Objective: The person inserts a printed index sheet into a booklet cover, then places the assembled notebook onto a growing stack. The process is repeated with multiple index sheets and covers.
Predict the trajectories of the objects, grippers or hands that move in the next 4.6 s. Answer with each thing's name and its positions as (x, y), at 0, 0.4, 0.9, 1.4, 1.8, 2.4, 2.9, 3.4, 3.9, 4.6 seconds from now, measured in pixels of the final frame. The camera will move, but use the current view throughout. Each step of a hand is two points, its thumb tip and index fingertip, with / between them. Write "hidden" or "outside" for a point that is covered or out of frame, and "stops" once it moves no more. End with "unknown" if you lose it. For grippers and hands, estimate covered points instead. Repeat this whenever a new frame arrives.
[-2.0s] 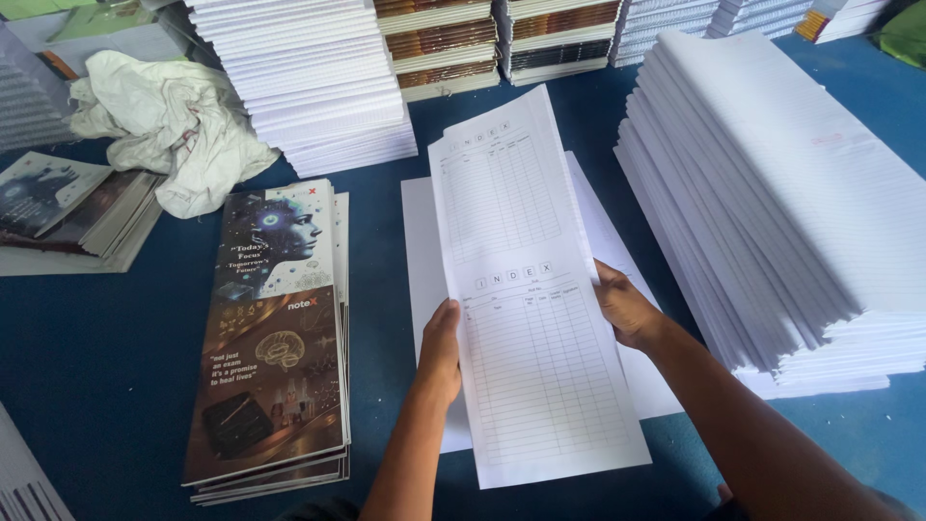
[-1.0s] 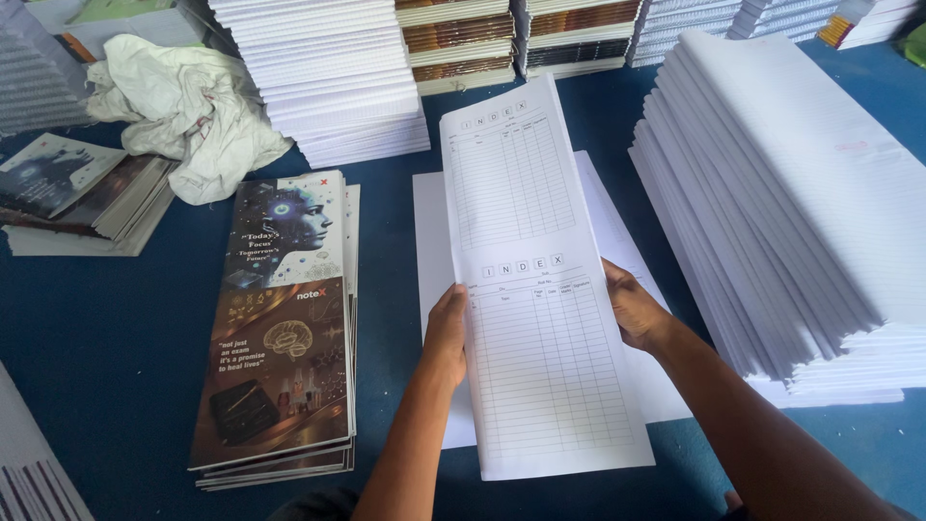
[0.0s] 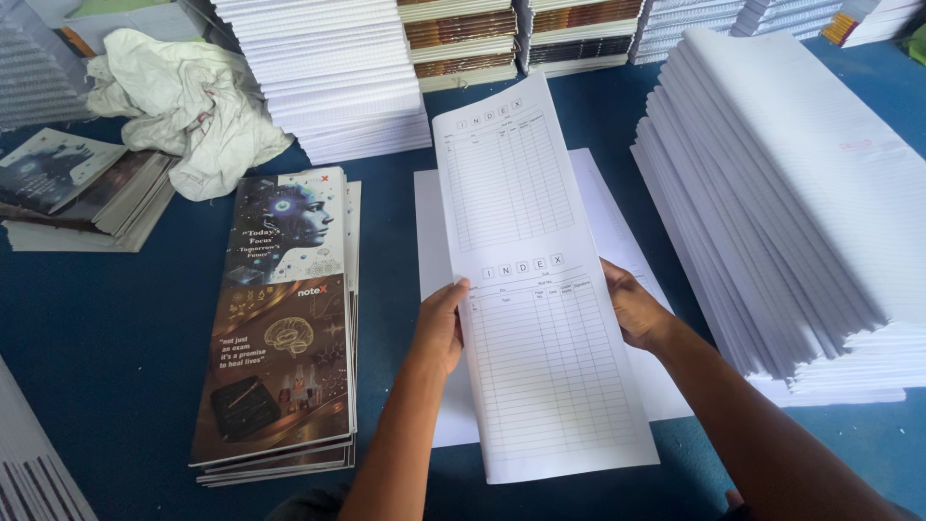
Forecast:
folded index sheet with ruled pages: (531, 275) (534, 272) (533, 267) (544, 265) (558, 270) (560, 288) (571, 295) stops
left hand: (464, 282)/(478, 286) (481, 282)/(486, 286) (498, 287)/(498, 286) (508, 277)/(503, 269) (525, 280)/(522, 270) (531, 285)/(529, 279) (513, 313)/(524, 325) (522, 344)/(521, 359) (522, 340)/(525, 345) (523, 343)/(524, 352)
right hand: (578, 276)/(562, 258) (573, 283)/(563, 258) (572, 284)/(559, 260) (595, 260)/(568, 258) (637, 235)/(600, 265) (587, 280)/(594, 281) (594, 287)/(603, 288) (589, 315)/(602, 317) (593, 327)/(596, 333) (595, 306)/(598, 317)

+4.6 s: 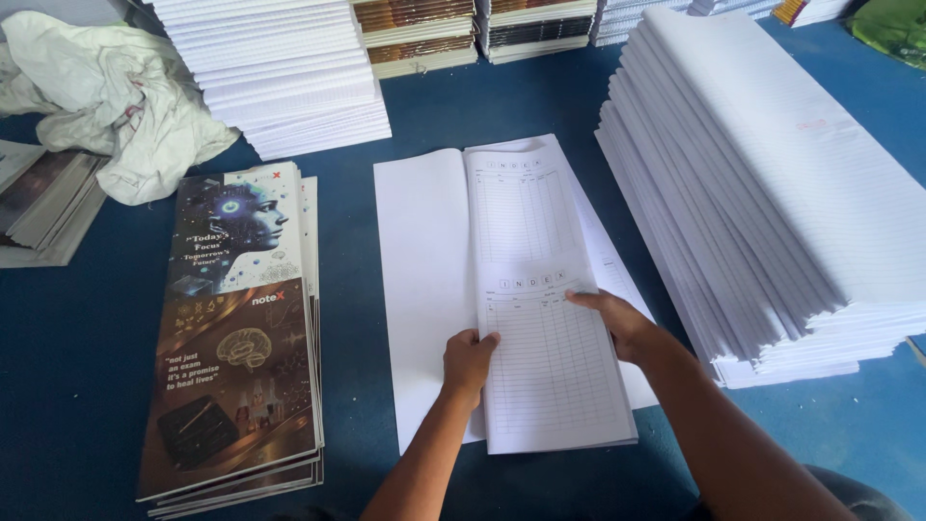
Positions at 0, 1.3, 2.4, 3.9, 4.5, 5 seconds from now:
folded index sheet with ruled pages: (540, 289) (547, 292) (545, 293) (556, 285) (575, 255) (571, 268)
printed noteX booklet cover: (233, 308) (233, 308) (263, 309) (430, 301) (433, 296) (470, 291)
left hand: (497, 335)/(499, 344) (414, 337)/(410, 342) (348, 345)/(323, 350) (495, 329)/(486, 328) (500, 333)/(486, 325) (538, 326)/(523, 320)
right hand: (567, 294)/(571, 305) (573, 318)/(575, 298) (571, 320)/(578, 303) (583, 305)/(586, 286) (608, 281)/(613, 257) (578, 292)/(583, 273)

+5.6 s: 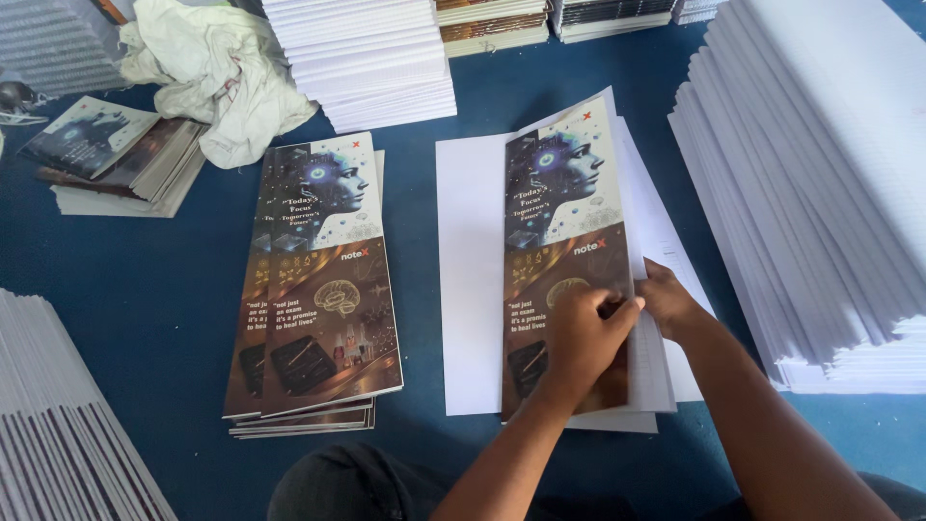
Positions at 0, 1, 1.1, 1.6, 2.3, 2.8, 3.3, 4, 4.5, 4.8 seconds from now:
printed noteX booklet cover: (566, 252) (557, 249) (558, 249) (557, 244) (556, 238) (556, 241) (552, 265) stops
left hand: (634, 304)/(619, 304) (494, 288)/(485, 263) (494, 288)/(486, 261) (494, 287)/(484, 261) (506, 288)/(483, 255) (510, 294)/(482, 255) (511, 302)/(492, 266) (508, 302)/(488, 269) (508, 299)/(504, 290) (513, 319)/(504, 291)
right hand: (618, 286)/(611, 269) (608, 278)/(604, 269) (607, 281)/(602, 271) (604, 282)/(596, 268) (606, 292)/(598, 275) (608, 291)/(600, 280) (596, 302)/(589, 291) (620, 263)/(600, 287) (590, 296)/(586, 289) (589, 294)/(587, 290)

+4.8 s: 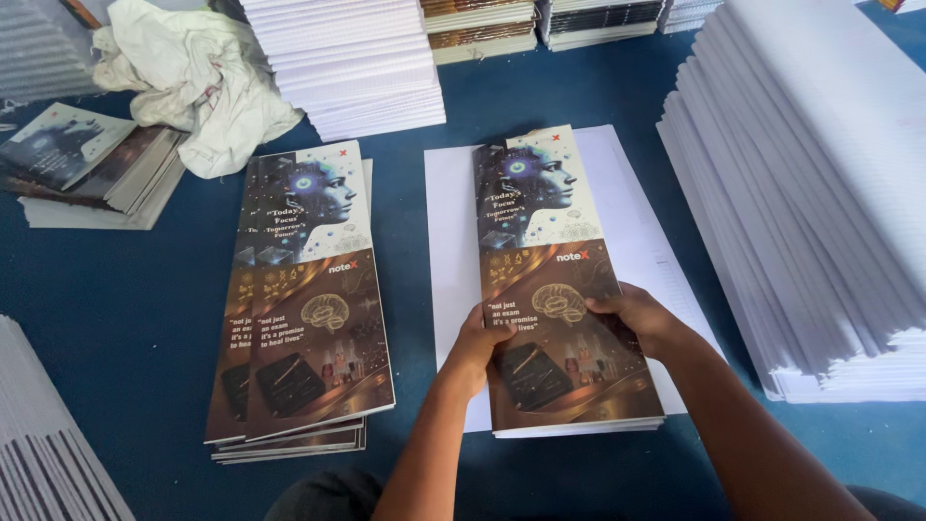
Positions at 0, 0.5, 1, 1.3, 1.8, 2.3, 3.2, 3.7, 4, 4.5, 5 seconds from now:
printed noteX booklet cover: (551, 269) (541, 269) (477, 252) (382, 239) (116, 270) outside outside outside outside outside outside
left hand: (512, 327)/(502, 299) (499, 331)/(488, 296) (426, 336)/(416, 299) (310, 356)/(298, 307) outside outside outside outside outside outside outside
right hand: (587, 299)/(584, 295) (576, 303)/(584, 300) (514, 295)/(520, 287) (417, 295)/(425, 283) (100, 374)/(117, 342) outside outside outside outside outside outside

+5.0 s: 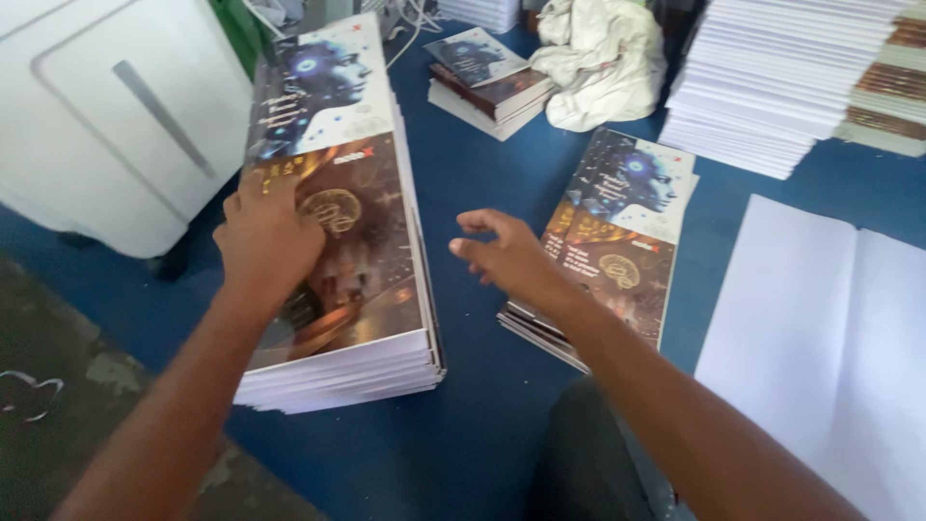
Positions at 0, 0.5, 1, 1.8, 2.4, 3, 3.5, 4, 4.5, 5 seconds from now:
white index sheet: (842, 340) (842, 340) (842, 340) (813, 338) (813, 338) (820, 336) (820, 335) (830, 336) (805, 333) (796, 331)
left hand: (307, 220)/(297, 178) (628, 298)/(643, 269) (781, 334)/(775, 316) (735, 344)/(698, 328) (756, 344)/(743, 355) (770, 343)/(754, 357) (750, 330)/(719, 331) (779, 338)/(748, 348) (743, 346)/(736, 338) (749, 347)/(741, 336)
right hand: (455, 243)/(461, 218) (691, 263)/(682, 243) (842, 433)/(849, 403) (839, 484)/(852, 425) (835, 465)/(859, 418) (806, 411)/(804, 410) (807, 404)/(816, 409) (814, 405)/(809, 410) (897, 396)/(892, 393) outside

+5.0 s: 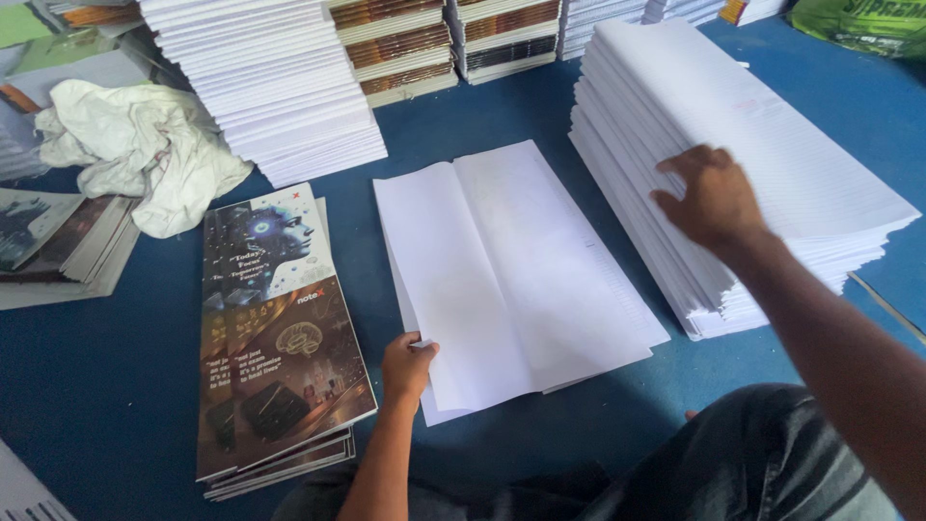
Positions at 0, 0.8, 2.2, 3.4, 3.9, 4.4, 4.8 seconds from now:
white index sheet: (493, 272) (495, 269) (492, 265) (493, 265) (477, 277) (524, 272) (538, 263)
folded bundle of ruled pages: (735, 120) (741, 112) (725, 144) (597, 184) (554, 239) (561, 230) (576, 238)
left hand: (437, 345)/(431, 337) (436, 344)/(430, 337) (430, 343)/(426, 336) (422, 329)/(425, 318) (442, 323)/(437, 294) (476, 298)/(477, 294) (484, 322)/(471, 309)
right hand: (657, 202)/(665, 173) (731, 196)/(740, 169) (743, 178)/(798, 182) (628, 204)/(630, 177) (576, 251)/(581, 234) (576, 263)/(577, 246) (569, 264)/(570, 244)

